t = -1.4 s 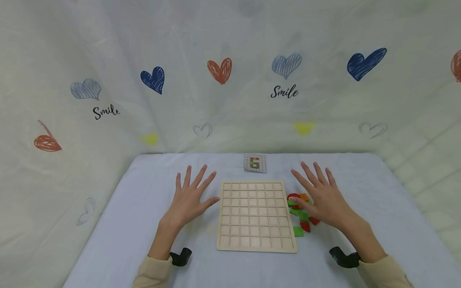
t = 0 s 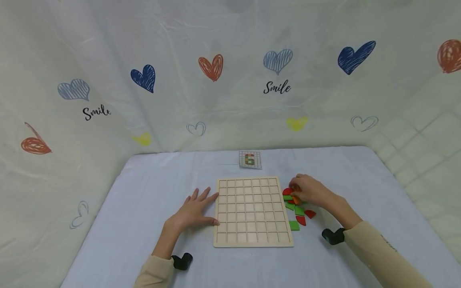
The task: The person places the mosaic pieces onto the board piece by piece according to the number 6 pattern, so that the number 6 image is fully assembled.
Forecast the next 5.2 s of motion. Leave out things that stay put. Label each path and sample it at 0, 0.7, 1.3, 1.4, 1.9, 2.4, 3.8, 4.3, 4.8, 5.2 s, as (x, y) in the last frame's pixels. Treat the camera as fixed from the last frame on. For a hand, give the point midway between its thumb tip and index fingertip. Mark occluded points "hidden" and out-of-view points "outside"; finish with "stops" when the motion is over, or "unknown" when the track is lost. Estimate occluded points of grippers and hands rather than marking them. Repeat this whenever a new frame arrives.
red quarter-circle mosaic piece: (292, 190) (291, 189) (273, 185) (271, 185) (261, 190) (257, 191) stops
right hand: (297, 193) (294, 190) (277, 186) (275, 186) (264, 187) (260, 188) (274, 189) (288, 195) (292, 201) (294, 202)

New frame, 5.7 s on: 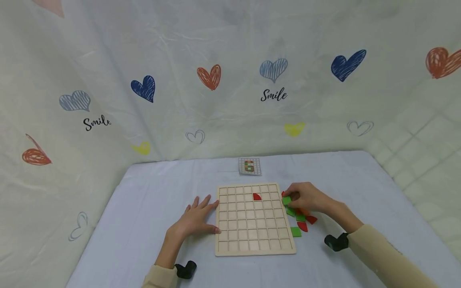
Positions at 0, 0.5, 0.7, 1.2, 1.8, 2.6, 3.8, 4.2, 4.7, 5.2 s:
green square mosaic piece: (287, 201) (270, 197) (265, 196) (254, 195) (249, 196) (247, 197) (242, 203) stops
right hand: (291, 203) (275, 198) (270, 198) (259, 197) (255, 197) (252, 198) (248, 205) (246, 206) (246, 207) (258, 203)

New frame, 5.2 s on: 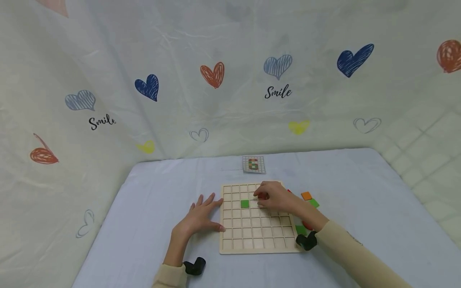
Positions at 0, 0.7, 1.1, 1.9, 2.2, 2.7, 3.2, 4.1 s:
orange square mosaic piece: (306, 196) (306, 196) (306, 196) (306, 195) (306, 194) (305, 194) (304, 194) (291, 192)
right hand: (262, 201) (290, 199) (305, 197) (310, 198) (310, 196) (307, 195) (309, 195) (299, 193)

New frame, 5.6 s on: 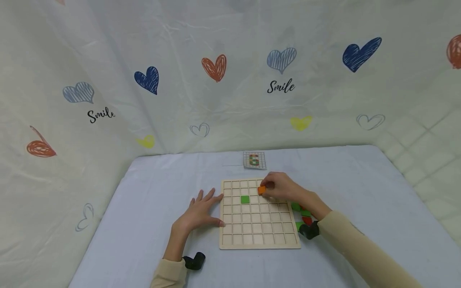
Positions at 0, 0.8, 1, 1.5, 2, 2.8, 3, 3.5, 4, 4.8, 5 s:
right hand: (268, 192) (261, 192) (258, 192) (260, 192) (268, 192) (295, 198) (300, 200) (307, 208) (306, 207) (304, 206) (304, 204)

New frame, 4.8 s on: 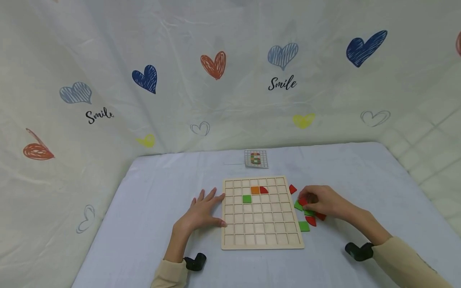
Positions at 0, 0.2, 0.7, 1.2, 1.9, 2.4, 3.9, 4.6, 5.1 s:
red quarter-circle mosaic piece: (303, 202) (302, 201) (298, 199) (291, 194) (278, 192) (272, 189) (248, 190) stops
right hand: (307, 206) (307, 204) (305, 202) (294, 196) (282, 193) (277, 191) (253, 188) (250, 192) (251, 193)

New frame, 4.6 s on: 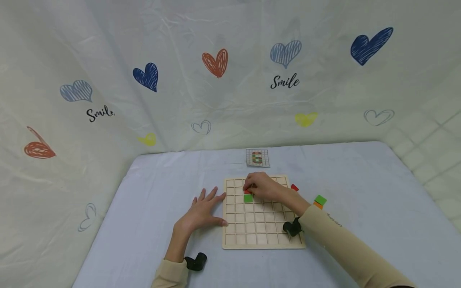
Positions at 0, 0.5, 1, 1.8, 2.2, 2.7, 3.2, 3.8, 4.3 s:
orange square mosaic piece: (318, 205) (318, 205) (318, 205) (318, 205) (318, 205) (318, 205) (317, 207) (314, 204) (308, 201)
right hand: (251, 191) (252, 192) (262, 191) (287, 195) (301, 200) (319, 206) (323, 209) (320, 207) (313, 204)

